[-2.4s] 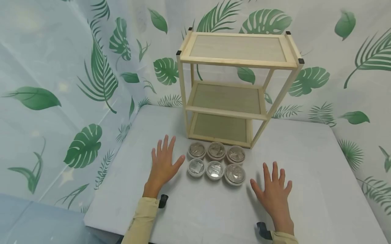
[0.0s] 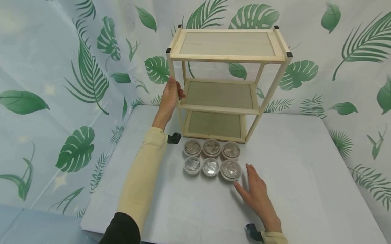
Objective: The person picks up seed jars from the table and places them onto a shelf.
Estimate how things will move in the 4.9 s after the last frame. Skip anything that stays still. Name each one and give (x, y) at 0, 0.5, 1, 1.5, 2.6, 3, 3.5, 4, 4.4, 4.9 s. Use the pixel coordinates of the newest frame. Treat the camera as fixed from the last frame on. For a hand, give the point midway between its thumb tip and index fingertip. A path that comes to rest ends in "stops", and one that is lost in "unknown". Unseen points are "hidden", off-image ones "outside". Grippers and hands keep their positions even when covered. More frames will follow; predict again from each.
wide clear seed jar with yellow label: (230, 170) (230, 170) (231, 170) (231, 170) (233, 167) (234, 156) (233, 138) (237, 118) (234, 102) (223, 76)
right hand: (247, 174) (241, 170) (238, 169) (237, 168) (240, 166) (241, 155) (240, 136) (242, 118) (240, 101) (229, 74)

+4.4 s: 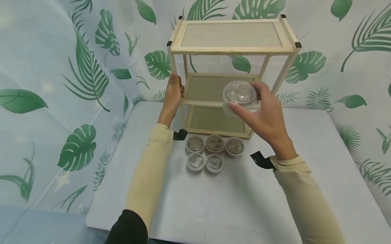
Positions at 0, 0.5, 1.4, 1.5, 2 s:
wide clear seed jar with yellow label: (239, 97) (227, 70) (204, 19) (203, 16) (194, 14)
right hand: (245, 96) (234, 67) (208, 2) outside outside

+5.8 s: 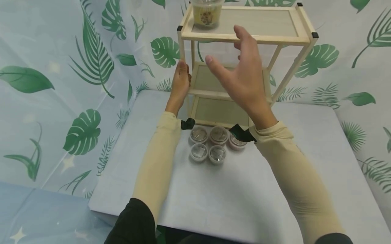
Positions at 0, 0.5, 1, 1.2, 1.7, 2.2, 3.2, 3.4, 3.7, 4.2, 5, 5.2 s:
clear seed jar with orange label: (217, 155) (217, 155) (217, 155) (217, 155) (217, 155) (217, 155) (218, 154) (218, 154) (218, 154) (218, 153) (221, 146) (223, 145)
right hand: (228, 43) (229, 75) (226, 103) (225, 114) (225, 133) (226, 143) (222, 151) (221, 152) (222, 151) (222, 151) (226, 144) (227, 143)

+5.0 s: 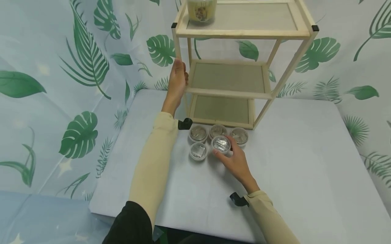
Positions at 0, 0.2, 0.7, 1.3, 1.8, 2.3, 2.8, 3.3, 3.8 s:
clear seed jar with orange label: (221, 146) (222, 144) (226, 135) (234, 85) (247, 45) (241, 6) outside (243, 6) (237, 7)
right hand: (226, 143) (227, 142) (231, 131) (239, 81) (254, 35) outside outside outside outside

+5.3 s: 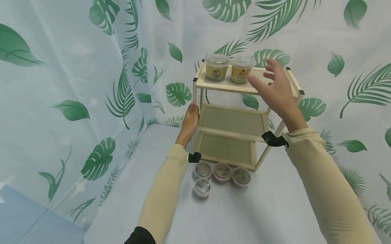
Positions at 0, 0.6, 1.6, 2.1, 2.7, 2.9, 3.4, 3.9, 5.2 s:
right hand: (265, 66) (266, 92) (233, 150) (222, 169) (214, 182) (212, 184) stops

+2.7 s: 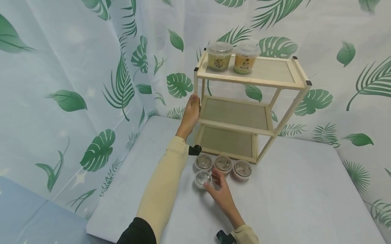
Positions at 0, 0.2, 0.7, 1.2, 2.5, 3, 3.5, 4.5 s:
small clear seed jar with yellow label: (203, 180) (203, 180) (203, 180) (203, 180) (205, 180) (209, 179) (218, 168) (236, 146)
right hand: (215, 175) (213, 178) (211, 178) (210, 178) (212, 179) (215, 176) (224, 167) (243, 145)

